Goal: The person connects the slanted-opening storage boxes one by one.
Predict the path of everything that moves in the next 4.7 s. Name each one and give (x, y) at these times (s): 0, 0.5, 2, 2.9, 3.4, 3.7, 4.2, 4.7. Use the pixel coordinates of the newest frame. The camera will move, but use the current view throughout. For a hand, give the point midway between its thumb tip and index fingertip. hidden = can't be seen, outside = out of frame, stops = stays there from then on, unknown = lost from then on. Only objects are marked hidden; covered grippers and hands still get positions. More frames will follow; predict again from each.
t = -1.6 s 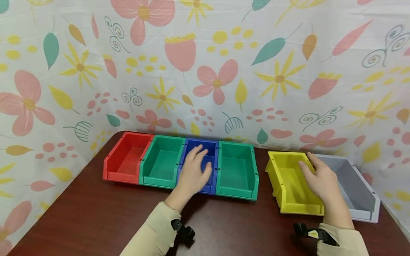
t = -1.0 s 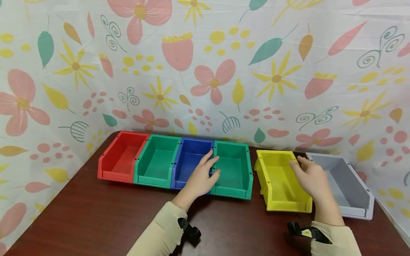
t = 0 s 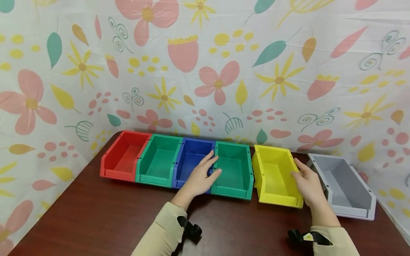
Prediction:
yellow storage box: (277, 176) (277, 169) (276, 166) stops
right hand: (300, 163) (301, 156) (301, 154) (294, 151) (271, 149) (263, 152) stops

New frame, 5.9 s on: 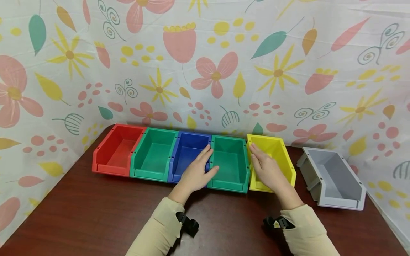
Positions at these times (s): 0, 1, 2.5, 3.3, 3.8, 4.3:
right hand: (257, 150) (254, 136) unknown

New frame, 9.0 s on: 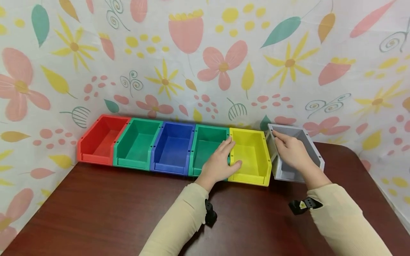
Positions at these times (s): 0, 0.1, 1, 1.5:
gray storage box: (294, 153) (294, 153) (291, 160) (290, 160)
right hand: (281, 133) (281, 133) (275, 140) (270, 145)

